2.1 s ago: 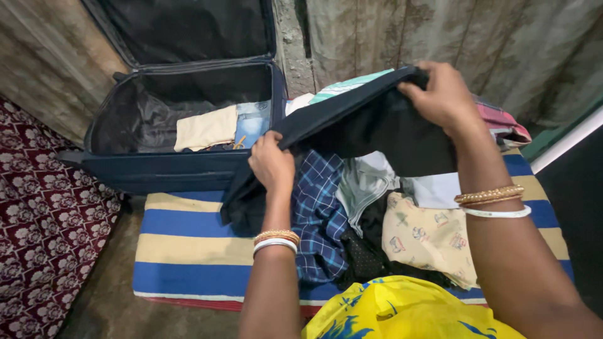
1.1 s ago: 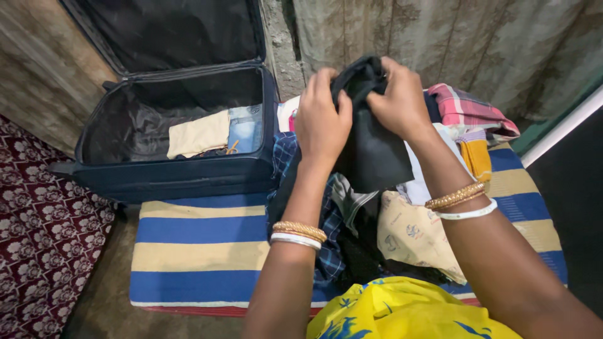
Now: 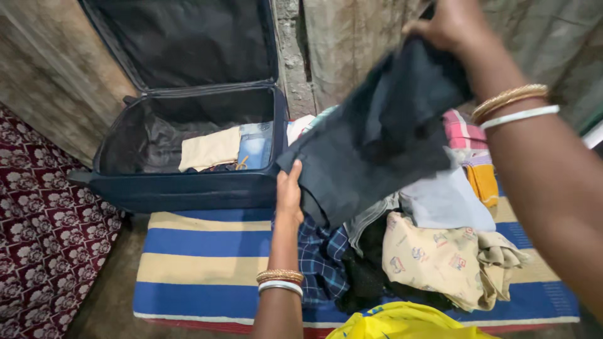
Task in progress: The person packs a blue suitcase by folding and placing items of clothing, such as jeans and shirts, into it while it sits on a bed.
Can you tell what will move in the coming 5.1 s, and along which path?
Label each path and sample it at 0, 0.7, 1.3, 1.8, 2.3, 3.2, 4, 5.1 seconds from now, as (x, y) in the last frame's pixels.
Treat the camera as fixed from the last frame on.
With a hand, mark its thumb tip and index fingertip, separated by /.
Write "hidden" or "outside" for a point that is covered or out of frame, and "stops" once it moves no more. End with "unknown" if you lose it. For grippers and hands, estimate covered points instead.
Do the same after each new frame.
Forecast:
black trousers: (377, 132) (353, 159) (366, 147) (332, 140) (346, 138) (305, 145) (338, 145) (302, 106)
left hand: (301, 160)/(305, 156) (308, 148)/(323, 145) (324, 155)/(333, 155) (301, 139)/(309, 134) (259, 160)/(269, 155) (256, 125)/(262, 116) (274, 150)/(269, 139) (258, 54)/(253, 44)

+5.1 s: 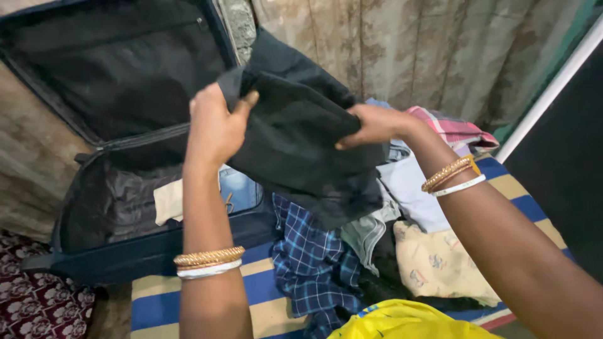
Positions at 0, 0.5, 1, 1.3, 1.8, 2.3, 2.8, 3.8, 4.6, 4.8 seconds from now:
black trousers: (301, 137) (298, 125) (312, 165) (330, 189) (319, 183) (312, 162) (331, 158) (332, 146) (351, 134) (354, 152)
left hand: (254, 93)/(247, 83) (253, 62)/(241, 60) (217, 155)/(191, 131) (317, 172)/(291, 134) (300, 148)/(292, 133) (277, 149)/(268, 137) (295, 158)/(287, 145) (294, 163)/(303, 160) (348, 139)/(341, 133) (326, 153)/(334, 150)
right hand: (343, 150)/(341, 136) (342, 147)/(344, 121) (339, 151)/(338, 137) (333, 171)/(332, 161) (375, 177)/(373, 151) (401, 107)/(396, 103) (391, 82)/(395, 78) (337, 90)/(345, 76) (361, 83)/(341, 93) (364, 76)/(340, 91)

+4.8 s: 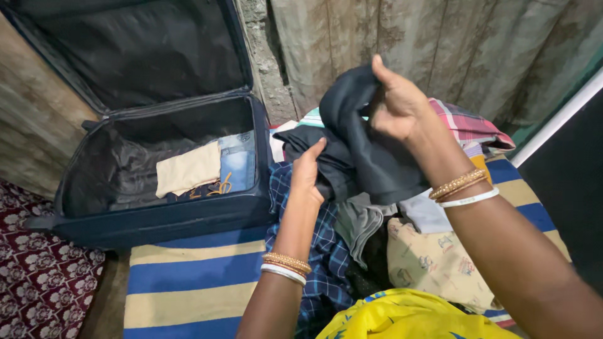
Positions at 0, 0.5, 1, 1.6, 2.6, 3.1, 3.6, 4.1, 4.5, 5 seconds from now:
black trousers: (353, 141) (324, 142) (330, 152) (309, 172) (350, 179) (334, 157) (335, 173) (333, 168) (340, 162) (355, 138)
left hand: (325, 139)/(333, 137) (303, 140)/(309, 137) (245, 149)/(252, 145) (260, 146)/(260, 137) (319, 166)/(318, 168) (330, 131)/(330, 124) (326, 147)/(324, 138) (331, 143)/(331, 130) (335, 137)/(336, 123) (260, 135)/(261, 139)
right hand: (371, 59)/(345, 73) (357, 153)/(347, 131) (422, 101)/(417, 97) (325, 144)/(314, 144) (371, 151)/(375, 138) (351, 103)/(354, 84) (348, 102)/(347, 96) (346, 88)/(350, 91) (343, 126)/(337, 104) (372, 75)/(380, 70)

